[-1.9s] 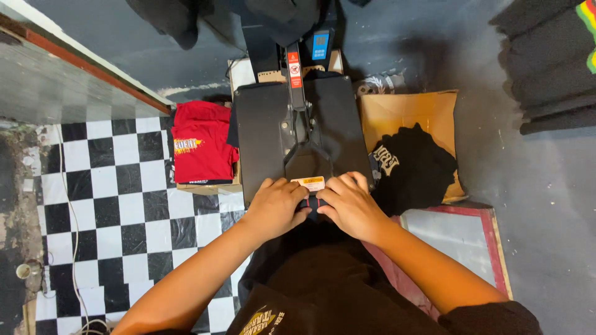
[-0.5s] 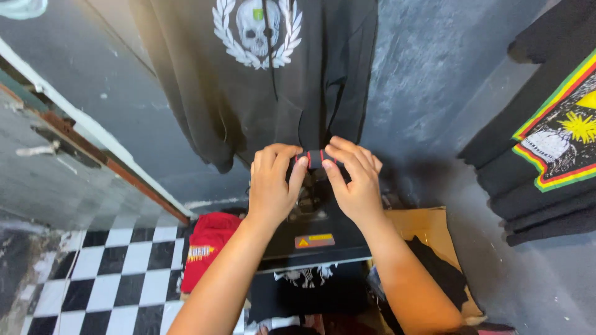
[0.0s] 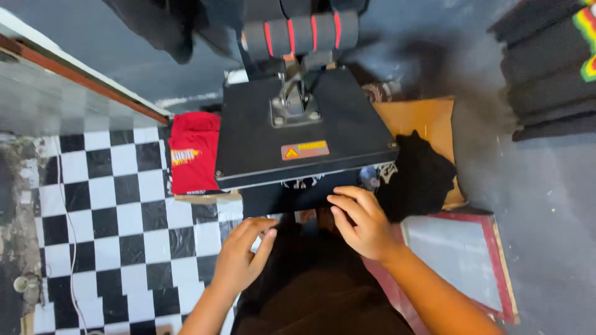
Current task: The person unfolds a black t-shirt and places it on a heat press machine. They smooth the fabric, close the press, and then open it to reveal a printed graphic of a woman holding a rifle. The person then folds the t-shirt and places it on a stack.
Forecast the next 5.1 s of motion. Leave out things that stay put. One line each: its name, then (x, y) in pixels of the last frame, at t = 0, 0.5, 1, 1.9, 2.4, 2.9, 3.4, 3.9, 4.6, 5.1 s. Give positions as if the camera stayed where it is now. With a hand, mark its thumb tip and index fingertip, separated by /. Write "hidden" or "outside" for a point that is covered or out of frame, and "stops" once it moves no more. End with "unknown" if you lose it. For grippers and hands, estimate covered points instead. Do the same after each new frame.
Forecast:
black t-shirt with woman and rifle print: (300, 194) (301, 189) (305, 175) (300, 176) (304, 195) (305, 201) (307, 197) (306, 196) (310, 197) (308, 192)
left hand: (273, 233)/(273, 224) (281, 202)/(272, 187) (259, 213)/(248, 203) (253, 211)/(246, 210) (254, 243)/(249, 237) (296, 224)/(292, 208) (288, 225)/(277, 206) (288, 225)/(278, 205) (287, 231)/(277, 212) (265, 243)/(247, 229)
right hand: (334, 209)/(333, 198) (319, 201)/(324, 182) (349, 204)/(365, 191) (355, 198)/(369, 192) (358, 234)/(368, 224) (310, 230)/(314, 210) (302, 231)/(308, 208) (302, 225)/(311, 202) (343, 229)/(349, 216) (355, 240)/(374, 217)

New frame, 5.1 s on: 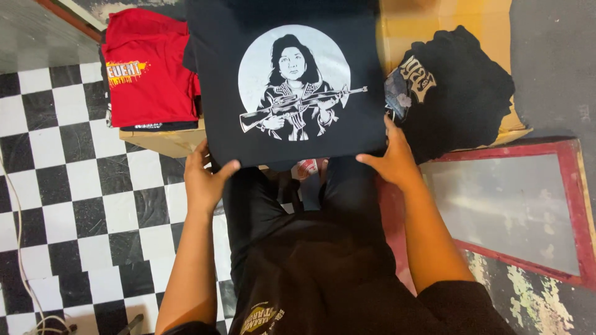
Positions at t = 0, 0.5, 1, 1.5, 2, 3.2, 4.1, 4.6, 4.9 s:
black t-shirt with woman and rifle print: (292, 82) (291, 76) (290, 68) (291, 74) (287, 73) (283, 58) outside hidden hidden
left hand: (234, 160)/(207, 140) (239, 163)/(209, 138) (235, 152)/(205, 127) (281, 130)/(274, 102) (234, 157)/(215, 137) (275, 128)/(262, 102) (278, 105)/(264, 71) outside unknown
right hand: (361, 155)/(388, 117) (367, 145)/(385, 113) (362, 137)/(386, 105) (296, 128)/(299, 97) (367, 139)/(378, 118) (311, 119)/(317, 94) (306, 95)/(304, 65) outside unknown

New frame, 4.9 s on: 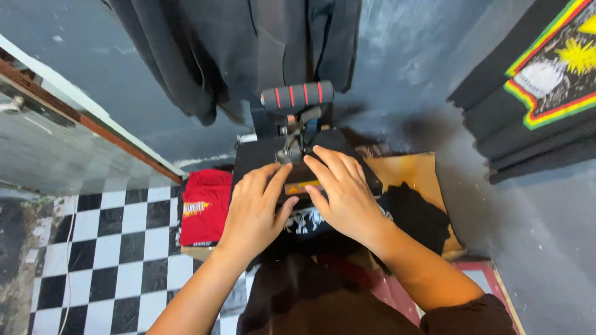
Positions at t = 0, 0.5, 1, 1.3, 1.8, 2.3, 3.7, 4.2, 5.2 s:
black heat press lid with handle: (300, 167) (300, 167) (299, 194) (297, 189) (292, 183) (293, 180) (295, 183) stops
left hand: (296, 203)/(288, 167) (277, 126)/(271, 88) (280, 127)/(276, 100) (274, 125)/(272, 96) (300, 237)/(296, 230) (296, 237)/(298, 237) (298, 241)/(296, 237) (294, 242)/(296, 234) (300, 251)/(297, 240)
right hand: (310, 190)/(309, 157) (287, 127)/(283, 86) (291, 123)/(284, 93) (295, 126)/(285, 95) (320, 232)/(310, 225) (314, 233)/(308, 230) (312, 234)/(307, 231) (312, 240)/(305, 231) (312, 250)/(308, 237)

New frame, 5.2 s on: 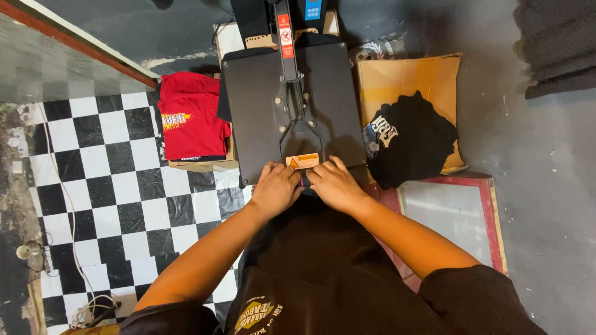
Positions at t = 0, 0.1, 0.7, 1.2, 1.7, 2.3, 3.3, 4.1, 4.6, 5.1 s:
black t-shirt with woman and rifle print: (293, 185) (293, 185) (293, 185) (293, 185) (293, 185) (293, 185) (293, 185) (288, 191) (291, 223) (289, 221)
left hand: (299, 190)/(296, 179) (299, 192)/(296, 178) (286, 176)/(281, 146) (241, 67)/(220, 34) (245, 11)/outside (263, 157)/(232, 118) (270, 207)/(259, 189) (238, 217)/(230, 217) (247, 240)/(229, 231) (279, 233)/(270, 214)
right hand: (312, 189)/(308, 175) (313, 190)/(308, 175) (304, 168)/(307, 152) (263, 60)/(261, 28) (270, 7)/outside (298, 147)/(306, 115) (316, 194)/(325, 176) (348, 200)/(359, 201) (350, 225)/(367, 215) (315, 224)/(325, 204)

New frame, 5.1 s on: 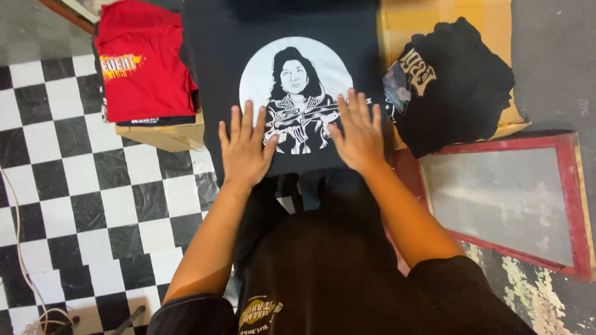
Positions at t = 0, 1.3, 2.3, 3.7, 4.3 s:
black t-shirt with woman and rifle print: (292, 91) (294, 116) (201, 308) (181, 248) (196, 281)
left hand: (277, 137)/(263, 108) (172, 150)/(177, 148) (38, 253)/(13, 264) (247, 189)/(242, 178) (255, 213)/(252, 191)
right hand: (330, 124)/(342, 95) (408, 101)/(410, 89) (371, 114)/(391, 79) (255, 185)/(249, 170) (264, 217)/(261, 189)

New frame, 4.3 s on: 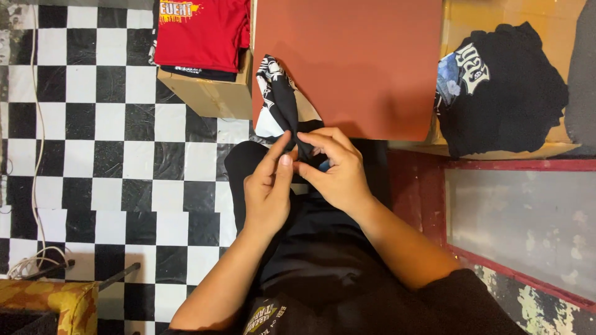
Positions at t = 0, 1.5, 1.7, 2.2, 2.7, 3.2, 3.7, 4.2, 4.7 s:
black t-shirt with woman and rifle print: (281, 107) (391, 98) outside (390, 47) (392, 22) (392, 22) (392, 22) outside (389, 14)
reddish-brown press pad: (348, 58) (348, 58) (348, 58) (348, 58) (352, 56) (357, 17) (357, 13) outside outside
left hand: (289, 158)/(289, 139) outside outside (279, 113)/(281, 108) (290, 143)/(286, 117) (283, 96)/(289, 73) (298, 88)/(291, 61) (296, 57)/(284, 58) (292, 90)/(288, 92)
right hand: (296, 165)/(300, 135) (485, 11)/outside outside (395, 115)/(393, 108) (378, 153)/(391, 118) (395, 106)/(407, 73) (391, 104)/(407, 66) (398, 60)/(418, 56) (396, 80)/(403, 82)

